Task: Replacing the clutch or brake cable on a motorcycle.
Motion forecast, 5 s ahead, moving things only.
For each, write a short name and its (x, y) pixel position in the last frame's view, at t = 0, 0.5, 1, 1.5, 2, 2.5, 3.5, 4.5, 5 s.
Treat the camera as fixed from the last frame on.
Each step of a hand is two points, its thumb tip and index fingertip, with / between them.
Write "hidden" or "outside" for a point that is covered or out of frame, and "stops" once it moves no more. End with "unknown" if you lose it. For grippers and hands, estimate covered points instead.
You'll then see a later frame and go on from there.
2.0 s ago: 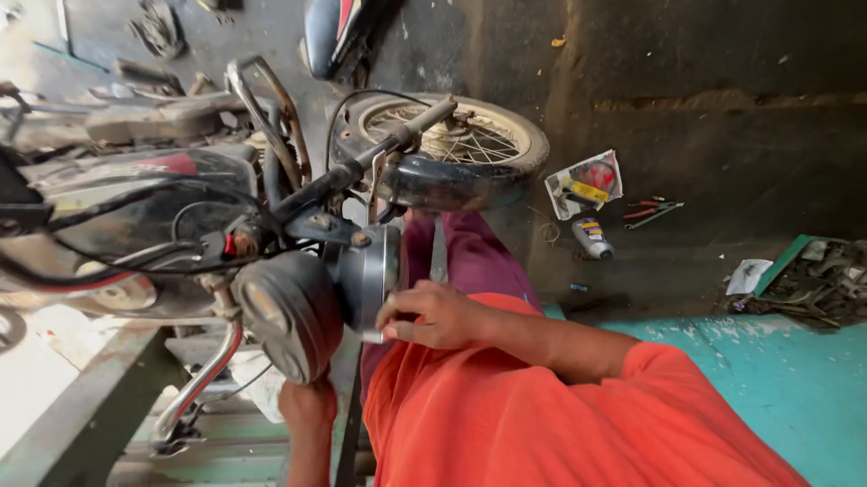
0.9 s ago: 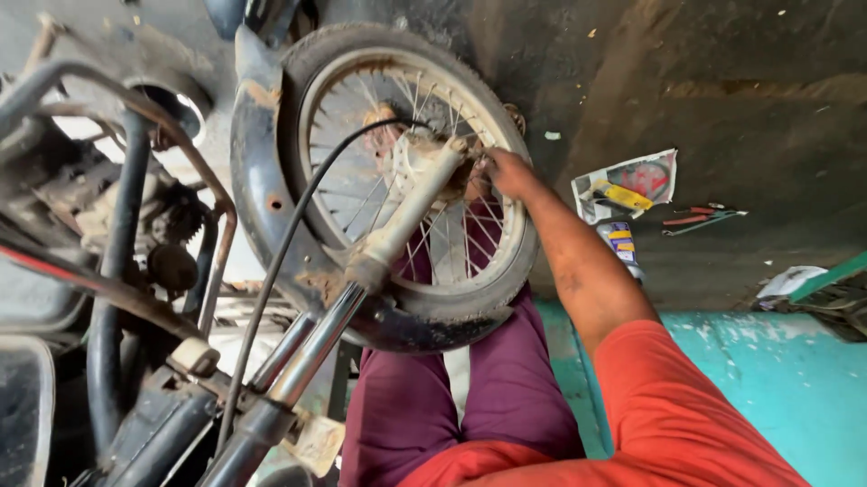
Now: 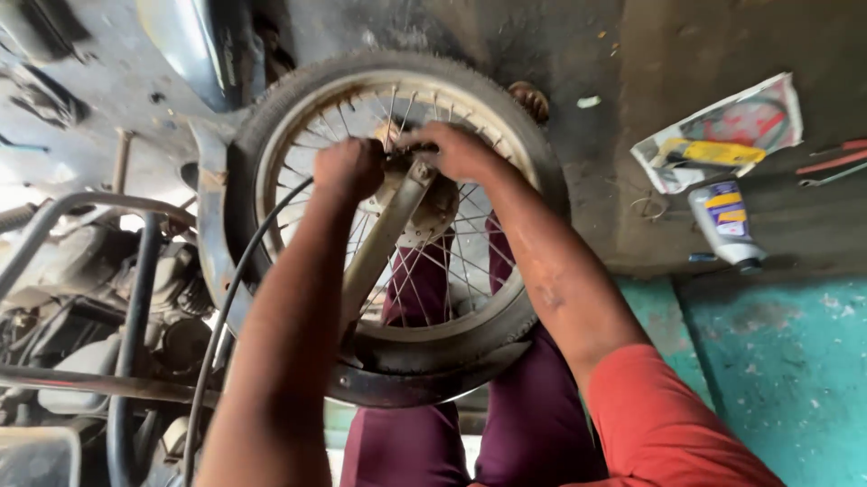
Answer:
black brake cable with spring and metal rod end: (275, 212) (405, 160) (411, 157) (411, 158) (412, 157) (411, 160) (412, 160) (323, 172) (336, 175)
small metal adjuster nut: hidden (483, 168) (492, 164) (491, 167) (490, 165) (491, 171) (495, 170) (503, 169) (494, 176)
left hand: (373, 163)/(370, 165) (392, 164)/(392, 159) (390, 160)/(397, 152) (389, 157)/(398, 153) (395, 152)/(397, 148) (394, 156)/(401, 152) (396, 160)/(400, 155) (479, 187)/(464, 176) (493, 183)/(459, 169)
right hand: (418, 159)/(399, 138) (409, 135)/(405, 129) (494, 178)/(494, 162) (487, 182)/(491, 161) (491, 178)/(495, 170) (492, 180)/(495, 163) (500, 184)/(494, 161) (495, 158)/(493, 163) (490, 165)/(486, 169)

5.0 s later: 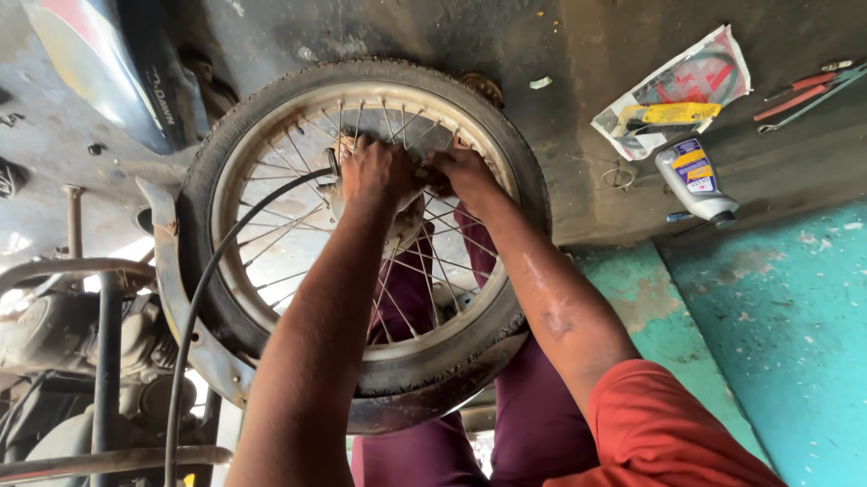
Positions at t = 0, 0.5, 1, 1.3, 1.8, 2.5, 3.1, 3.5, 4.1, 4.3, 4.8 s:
right hand: (428, 157)/(426, 161) (438, 151)/(431, 156) (437, 160)/(435, 154) (442, 148)/(437, 144) (440, 152)/(438, 159) (445, 143)/(438, 140) (446, 146)/(439, 147) (455, 152)/(448, 141) (451, 142)/(452, 144) (457, 154)/(453, 150) (462, 152)/(455, 143)

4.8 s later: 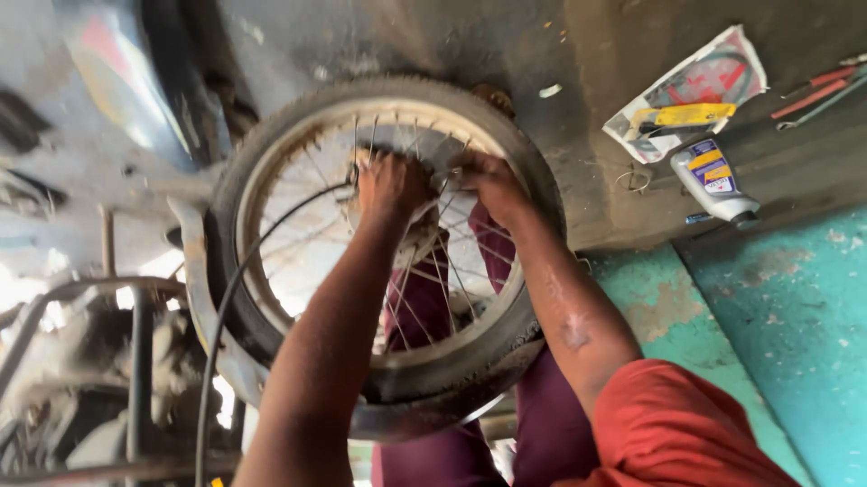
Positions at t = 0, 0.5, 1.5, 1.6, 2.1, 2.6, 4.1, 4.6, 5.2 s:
black brake cable with spring and metal rod end: (279, 223) (278, 223) (282, 224) (282, 221) (284, 224) (279, 224) (233, 251) (263, 261) (325, 143)
small metal adjuster nut: hidden (462, 173) (461, 174) (461, 174) (462, 178) (456, 175) (426, 169) (427, 169) (458, 133)
left hand: (433, 188)/(413, 182) (430, 185)/(411, 184) (432, 193)/(415, 184) (432, 194)/(412, 184) (435, 192)/(412, 180) (438, 200)/(407, 184) (325, 172)/(332, 171) (334, 156)/(337, 146) (311, 175)/(322, 142)
right hand: (465, 165)/(458, 157) (472, 151)/(464, 155) (472, 168)/(470, 167) (472, 176)/(466, 168) (470, 159)/(463, 166) (458, 153)/(449, 164) (436, 168)/(435, 172) (426, 159)/(425, 165) (454, 105)/(450, 107)

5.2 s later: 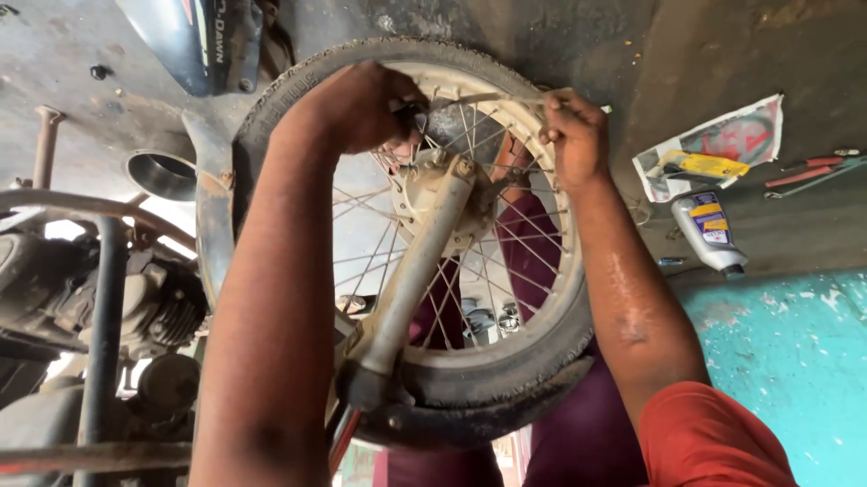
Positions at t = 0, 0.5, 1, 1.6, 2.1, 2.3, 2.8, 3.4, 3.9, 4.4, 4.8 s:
black brake cable with spring and metal rod end: (417, 108) (537, 154) (795, 473) outside outside outside outside outside outside outside outside
small metal adjuster nut: (547, 133) (668, 162) hidden hidden hidden hidden hidden hidden hidden hidden hidden
left hand: (409, 140)/(426, 107) (527, 171)/(545, 163) outside outside outside outside outside outside outside outside outside
right hand: (552, 104)/(547, 105) (701, 162)/(672, 168) (658, 435)/(639, 444) outside outside outside (823, 345)/(813, 339) (779, 466)/(787, 450) (701, 420)/(702, 413) (719, 412)/(719, 400) (757, 386)/(752, 376)

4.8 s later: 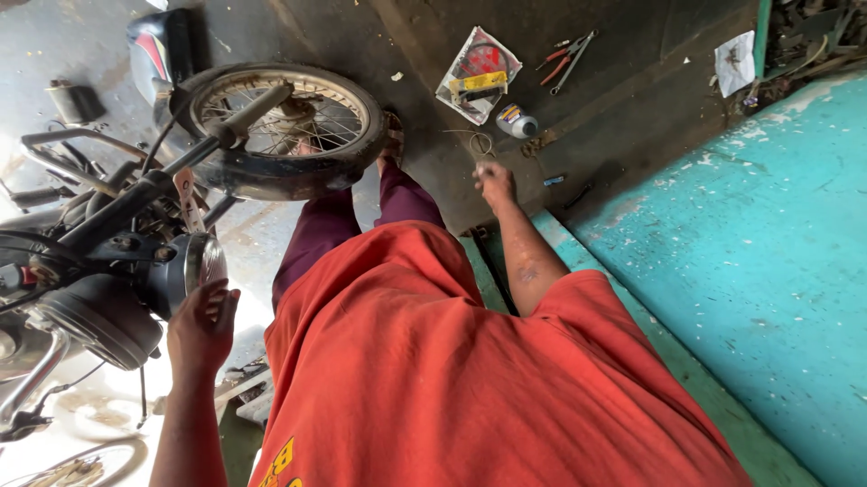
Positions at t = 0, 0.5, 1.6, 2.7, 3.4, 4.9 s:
red and clear JK Moto cable packet: (480, 74) (480, 74) (480, 74) (480, 74) (480, 74) (477, 136)
left hand: (237, 295)/(226, 284) (226, 330)/(214, 324) (252, 309)/(244, 297) (341, 234)/(337, 225) (443, 229)/(454, 231) (449, 197)/(452, 204)
right hand: (478, 169)/(475, 166) (463, 103)/(467, 99) (478, 115)/(482, 114) (481, 177)/(486, 182) unknown

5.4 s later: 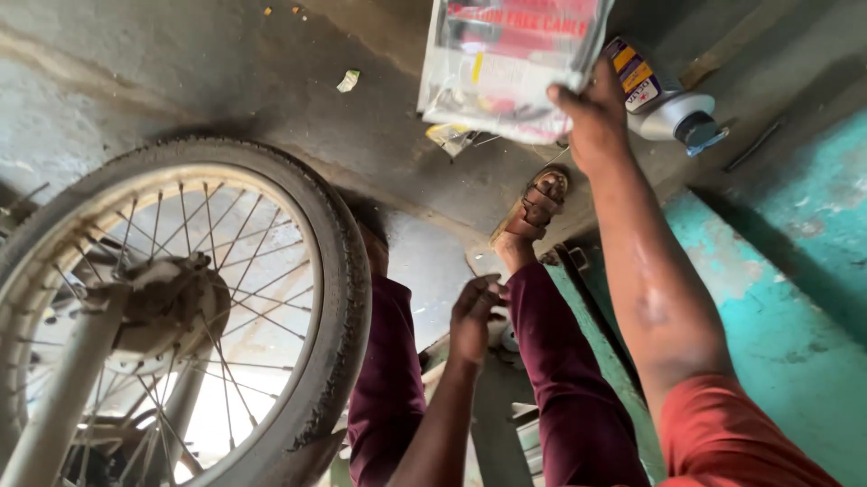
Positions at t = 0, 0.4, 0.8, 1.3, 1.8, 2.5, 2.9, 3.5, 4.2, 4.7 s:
red and clear JK Moto cable packet: (512, 57) (480, 203) (461, 215) (433, 221) (425, 217) (420, 265) (421, 264) (454, 220) (430, 239) (440, 240)
left hand: (492, 291)/(497, 280) (478, 276)/(475, 258) (481, 279)/(485, 268) (487, 281)/(488, 270) (483, 280)/(481, 266) (467, 290)/(463, 270) (466, 291)/(462, 272) (491, 275)/(490, 266) (473, 287)/(475, 274) (474, 290)/(474, 279)
right hand: (549, 94)/(565, 53) (547, 254)/(548, 226) (542, 256)/(542, 235) (528, 241)/(524, 221) (519, 233)/(515, 212) (519, 264)/(501, 231) (518, 260)/(502, 232) (525, 257)/(520, 226) (513, 256)/(510, 235) (524, 240)/(522, 236)

